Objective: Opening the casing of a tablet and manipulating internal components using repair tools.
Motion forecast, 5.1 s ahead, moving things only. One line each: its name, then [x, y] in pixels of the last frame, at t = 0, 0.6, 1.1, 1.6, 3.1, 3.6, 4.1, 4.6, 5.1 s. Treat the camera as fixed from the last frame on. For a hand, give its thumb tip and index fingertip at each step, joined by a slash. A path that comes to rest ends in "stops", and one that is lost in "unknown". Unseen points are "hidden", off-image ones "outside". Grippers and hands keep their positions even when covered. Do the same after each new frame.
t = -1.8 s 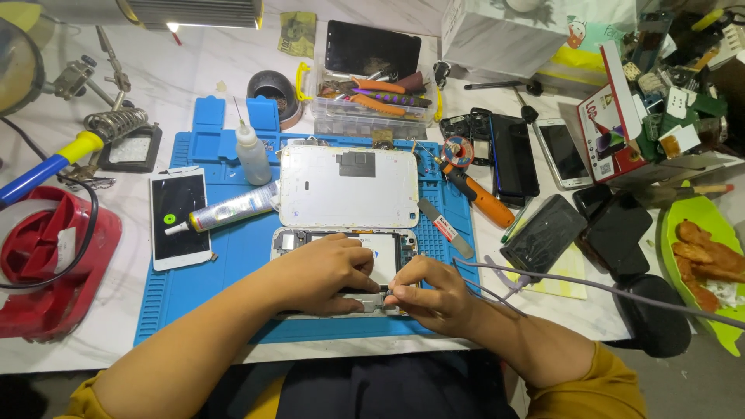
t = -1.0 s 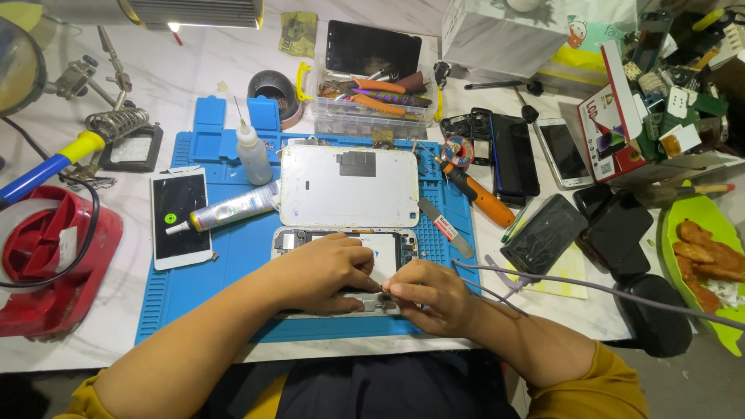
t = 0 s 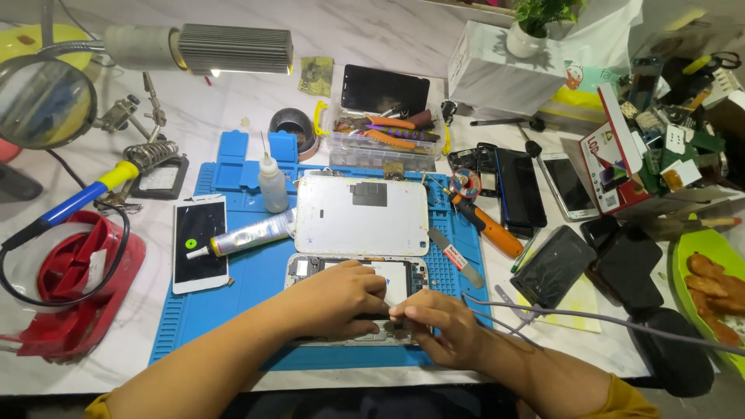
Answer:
gray precision screwdriver: [393, 318] [402, 318] [405, 313] [403, 309] [441, 250] [436, 254] [439, 252] [435, 254] [434, 259]
left hand: [378, 330]/[386, 315] [382, 328]/[390, 303] [395, 324]/[398, 316] [398, 325]/[402, 316] [382, 271]/[381, 270] [370, 252]/[370, 250] [366, 248]/[367, 246] [367, 251]/[370, 248] [370, 253]/[372, 250]
right hand: [411, 324]/[408, 311] [406, 324]/[403, 321] [408, 323]/[407, 317] [406, 319]/[406, 309] [440, 251]/[453, 231] [435, 256]/[445, 235] [439, 253]/[448, 235] [435, 256]/[443, 239] [435, 261]/[441, 245]

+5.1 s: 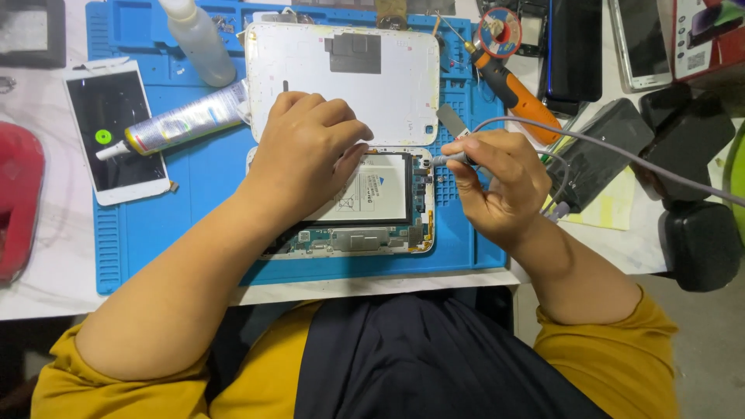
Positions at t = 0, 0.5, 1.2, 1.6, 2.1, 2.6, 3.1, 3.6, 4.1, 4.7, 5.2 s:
gray precision screwdriver: [452, 158] [452, 155] [442, 171] [448, 161] [442, 163] [444, 167] [441, 169] [439, 171] [435, 174] [433, 176] [430, 181]
left hand: [359, 145]/[363, 141] [360, 149]/[364, 145] [371, 164]/[372, 158] [369, 164]/[373, 159] [370, 163]/[373, 157] [372, 165]/[375, 156] [371, 167]/[375, 158] [370, 167]/[373, 160] [372, 168]/[375, 160] [365, 150]/[361, 62] [336, 102]/[298, 13]
right hand: [452, 159]/[464, 138] [454, 152]/[465, 131] [439, 173]/[452, 144] [448, 163]/[463, 138] [442, 165]/[452, 141] [444, 171]/[451, 149] [441, 172]/[445, 150] [441, 175]/[445, 153] [437, 177]/[443, 156] [437, 180]/[443, 159] [434, 184]/[440, 164]

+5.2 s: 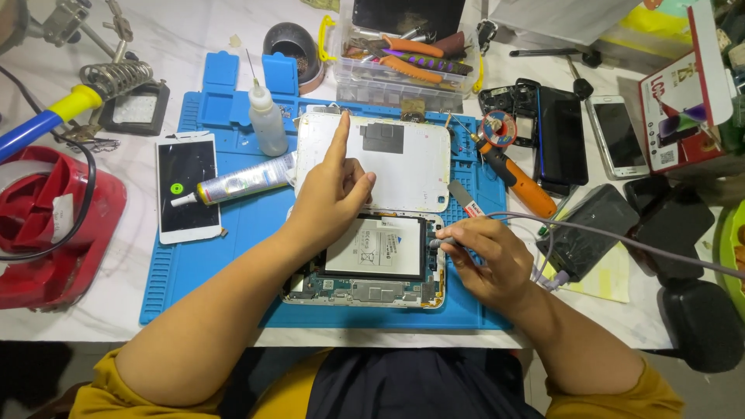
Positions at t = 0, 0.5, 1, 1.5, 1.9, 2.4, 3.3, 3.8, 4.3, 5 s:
gray precision screwdriver: [441, 242] [443, 242] [455, 227] [456, 228] [460, 225] [462, 222] [466, 224] [461, 226] [458, 233] [449, 238]
left hand: [367, 176]/[345, 113] [371, 180]/[361, 122] [403, 242]/[420, 218] [399, 246]/[405, 230] [396, 235]/[403, 224] [366, 185]/[375, 176] [336, 157]/[346, 148] [348, 169]/[344, 166] [365, 188]/[356, 187] [378, 211]/[370, 211]
right hand: [445, 245]/[450, 229] [446, 244]/[453, 227] [465, 232]/[493, 213] [463, 227]/[488, 207] [459, 224]/[475, 204] [464, 222]/[483, 207] [470, 224]/[494, 211] [469, 227]/[493, 211] [465, 237]/[493, 227] [457, 244]/[491, 234]

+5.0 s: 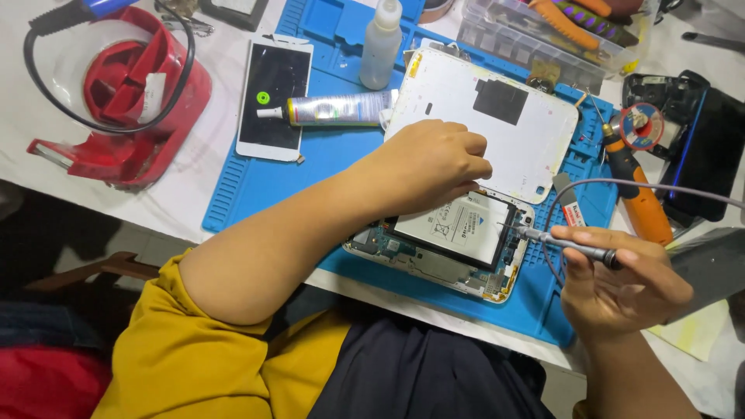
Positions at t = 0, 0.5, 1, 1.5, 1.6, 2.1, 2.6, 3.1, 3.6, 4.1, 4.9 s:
gray precision screwdriver: [563, 243] [566, 245] [545, 262] [557, 267] [562, 261] [566, 268] [562, 263] [562, 268] [571, 277] [569, 266] [583, 262]
left hand: [472, 184]/[464, 182] [471, 180]/[469, 177] [456, 268]/[480, 244] [465, 239]/[450, 232] [419, 206]/[418, 228] [346, 220]/[343, 234] [338, 219]/[332, 239] [362, 220]/[348, 233] [361, 219]/[355, 230] [369, 182]/[371, 195] [377, 158]/[382, 163]
right hand: [568, 252]/[628, 256] [571, 251]/[633, 263] [559, 275]/[611, 267] [565, 276]/[624, 274] [570, 271]/[637, 270] [578, 276]/[641, 284] [570, 269]/[628, 279] [572, 277]/[632, 291] [579, 281]/[635, 304] [573, 274]/[624, 281] [586, 271]/[639, 274]

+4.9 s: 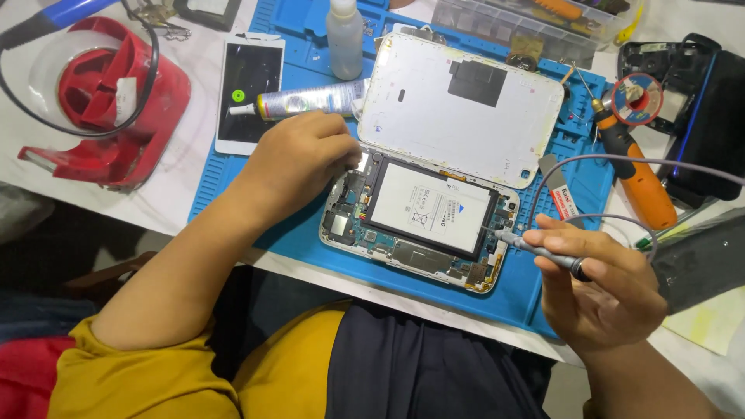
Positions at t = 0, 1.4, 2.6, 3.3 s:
gray precision screwdriver: [538, 249] [531, 243] [555, 208] [551, 217]
left hand: [342, 153]/[345, 157] [357, 218]/[357, 164] [425, 163]/[431, 159] [415, 139]/[420, 142]
right hand: [546, 258]/[588, 259] [537, 249]/[586, 257] [558, 207]/[598, 202] [552, 217]/[604, 219]

